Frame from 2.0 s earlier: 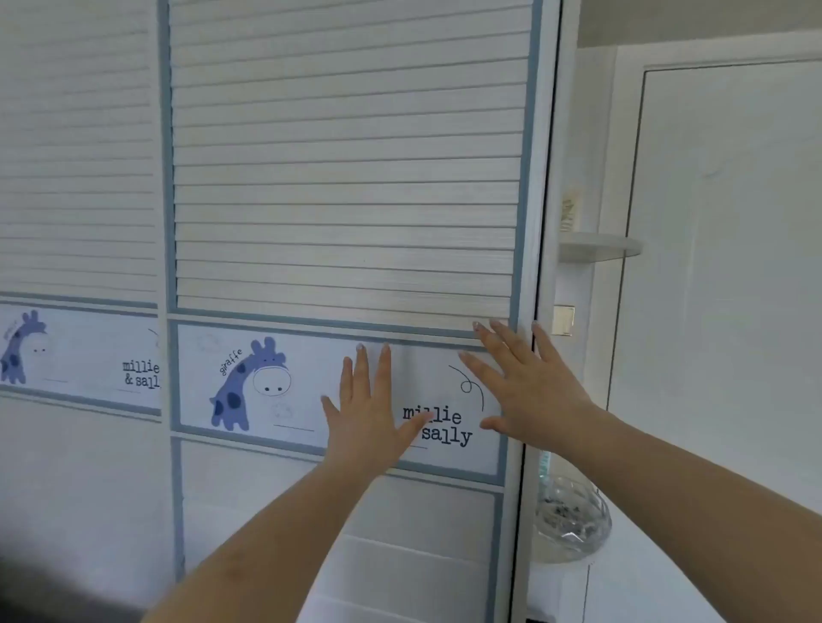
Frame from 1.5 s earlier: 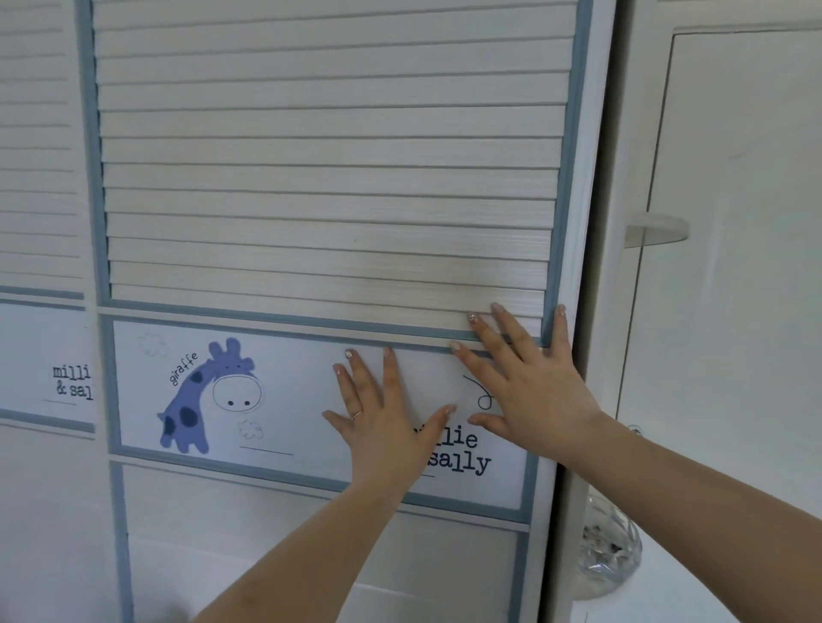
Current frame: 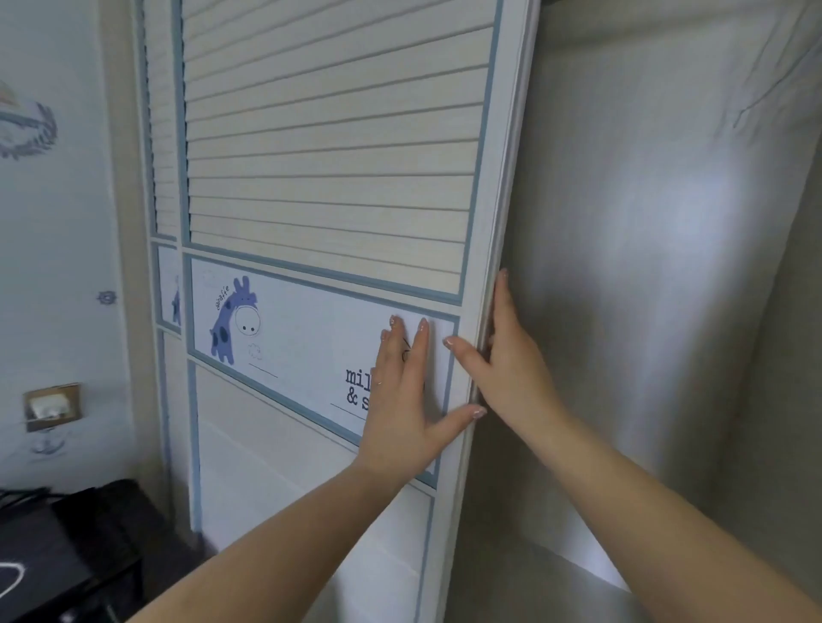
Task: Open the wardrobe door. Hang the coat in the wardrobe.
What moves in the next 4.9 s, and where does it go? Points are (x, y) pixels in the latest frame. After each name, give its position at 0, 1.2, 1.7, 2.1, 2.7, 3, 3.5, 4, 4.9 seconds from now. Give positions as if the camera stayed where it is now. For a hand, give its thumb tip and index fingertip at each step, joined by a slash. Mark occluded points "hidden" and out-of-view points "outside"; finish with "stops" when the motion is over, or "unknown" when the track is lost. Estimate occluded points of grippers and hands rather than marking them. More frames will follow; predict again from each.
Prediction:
white louvered sliding wardrobe door: (321, 270) (253, 243) stops
left hand: (484, 401)/(422, 318) (307, 332)/(293, 308) (303, 330)/(292, 308) (278, 341)/(276, 331) unknown
right hand: (443, 336)/(500, 262) (287, 304)/(317, 247) (284, 305)/(315, 248) (295, 312)/(299, 272) outside unknown

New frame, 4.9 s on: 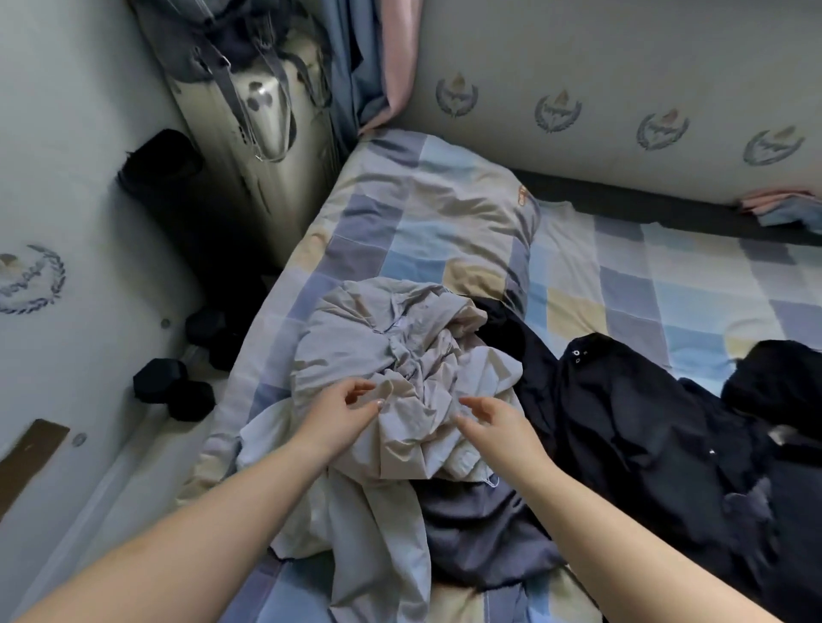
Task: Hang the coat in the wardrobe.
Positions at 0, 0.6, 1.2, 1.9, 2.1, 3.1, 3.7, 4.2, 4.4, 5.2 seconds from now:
light gray zip-up coat: (398, 385) (400, 381) (407, 403) outside outside hidden hidden hidden hidden hidden
left hand: (380, 402)/(375, 387) (405, 366)/(410, 369) (445, 423)/(439, 402) outside unknown
right hand: (451, 410)/(455, 393) (403, 382)/(411, 354) (459, 411)/(439, 394) unknown

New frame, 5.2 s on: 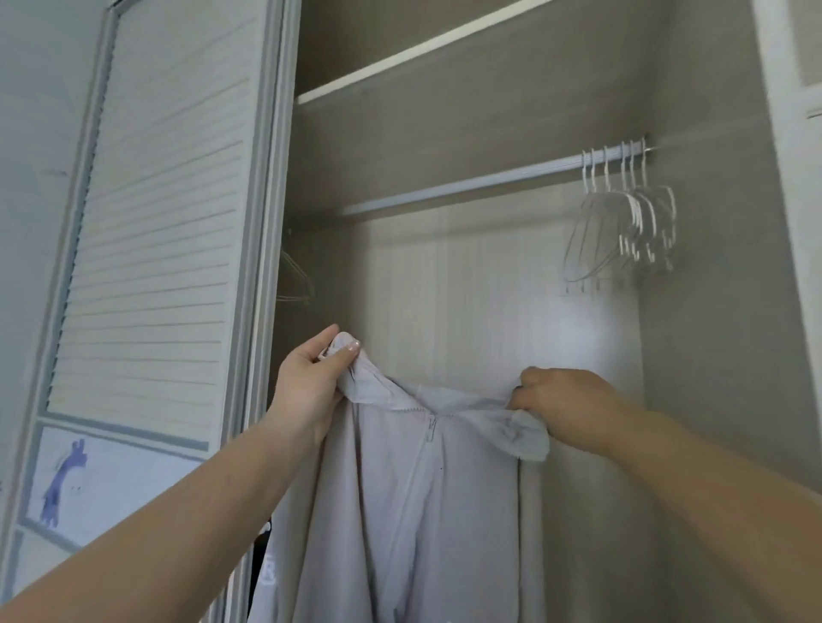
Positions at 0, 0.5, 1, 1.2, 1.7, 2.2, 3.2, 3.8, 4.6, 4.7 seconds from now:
light gray zip-up coat: (411, 507) (461, 409) (458, 363) (460, 354) (436, 375) (362, 453) (365, 481) (369, 503) (386, 548) (389, 550)
white wire hanger: (588, 238) (588, 238) (588, 238) (584, 238) (532, 251) (452, 323) (427, 394) (451, 387) (413, 428) (416, 429)
left hand: (355, 347)/(340, 329) (422, 297)/(402, 283) (462, 286)/(447, 269) (462, 282)/(448, 265) (428, 306)/(438, 289) (365, 356)/(371, 345) (394, 345)/(398, 352) (398, 344)/(404, 344) (376, 384)/(377, 377) (379, 387)/(381, 380)
right hand: (526, 414)/(507, 408) (545, 324)/(521, 303) (623, 215)/(611, 202) (636, 211)/(624, 208) (592, 216)/(577, 204) (515, 294)/(508, 291) (485, 371)/(468, 356) (382, 483)/(392, 444) (471, 513)/(490, 510) (482, 501)/(500, 495)

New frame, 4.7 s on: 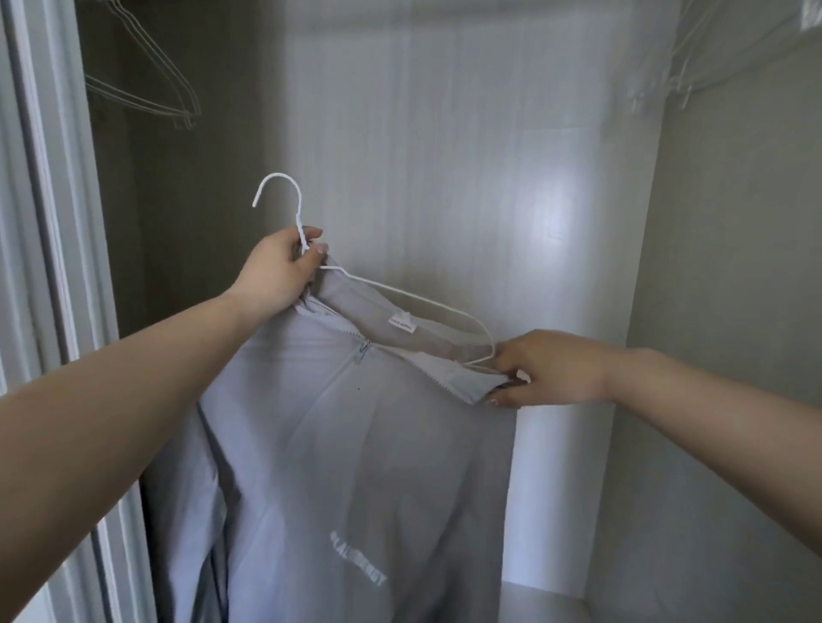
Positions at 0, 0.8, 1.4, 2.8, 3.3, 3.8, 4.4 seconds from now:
light gray zip-up coat: (353, 469) (430, 457) (426, 442) (315, 170) (276, 141) (248, 166) (270, 213)
white wire hanger: (372, 306) (429, 278) (417, 261) outside outside outside outside
left hand: (321, 243)/(321, 233) (365, 281)/(358, 279) (354, 251)/(339, 255) outside outside outside (229, 12)/outside
right hand: (486, 397)/(505, 387) (519, 314)/(491, 311) (513, 318)/(477, 265) outside outside outside outside

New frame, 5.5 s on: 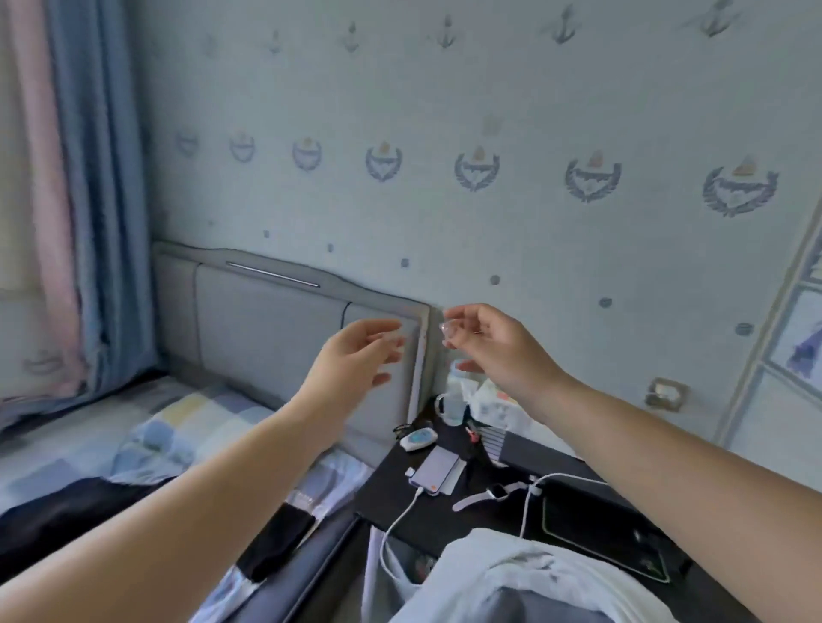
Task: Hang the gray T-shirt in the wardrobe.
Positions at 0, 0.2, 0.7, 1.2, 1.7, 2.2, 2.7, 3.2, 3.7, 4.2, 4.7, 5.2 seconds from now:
left hand: (391, 336)/(400, 327) (220, 399)/(228, 390) outside outside outside unknown
right hand: (445, 325)/(442, 315) (270, 367)/(270, 357) outside outside outside outside outside outside outside outside outside outside

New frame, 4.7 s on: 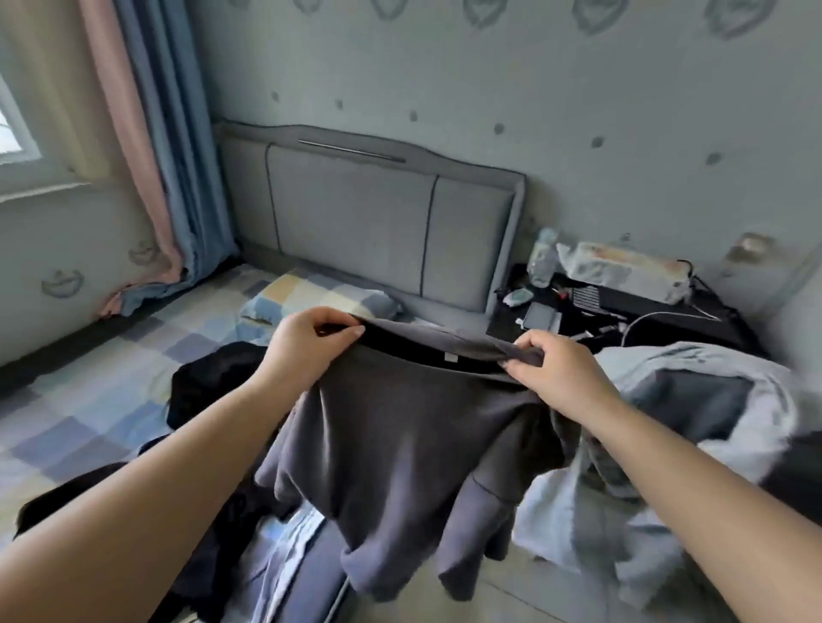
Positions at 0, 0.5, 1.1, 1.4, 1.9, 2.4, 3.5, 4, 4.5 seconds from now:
dark gray T-shirt: (417, 450) (780, 459) outside outside outside hidden hidden outside outside
left hand: (362, 327)/(362, 326) (722, 280)/(717, 302) outside outside outside unknown
right hand: (503, 364)/(513, 365) outside outside outside unknown

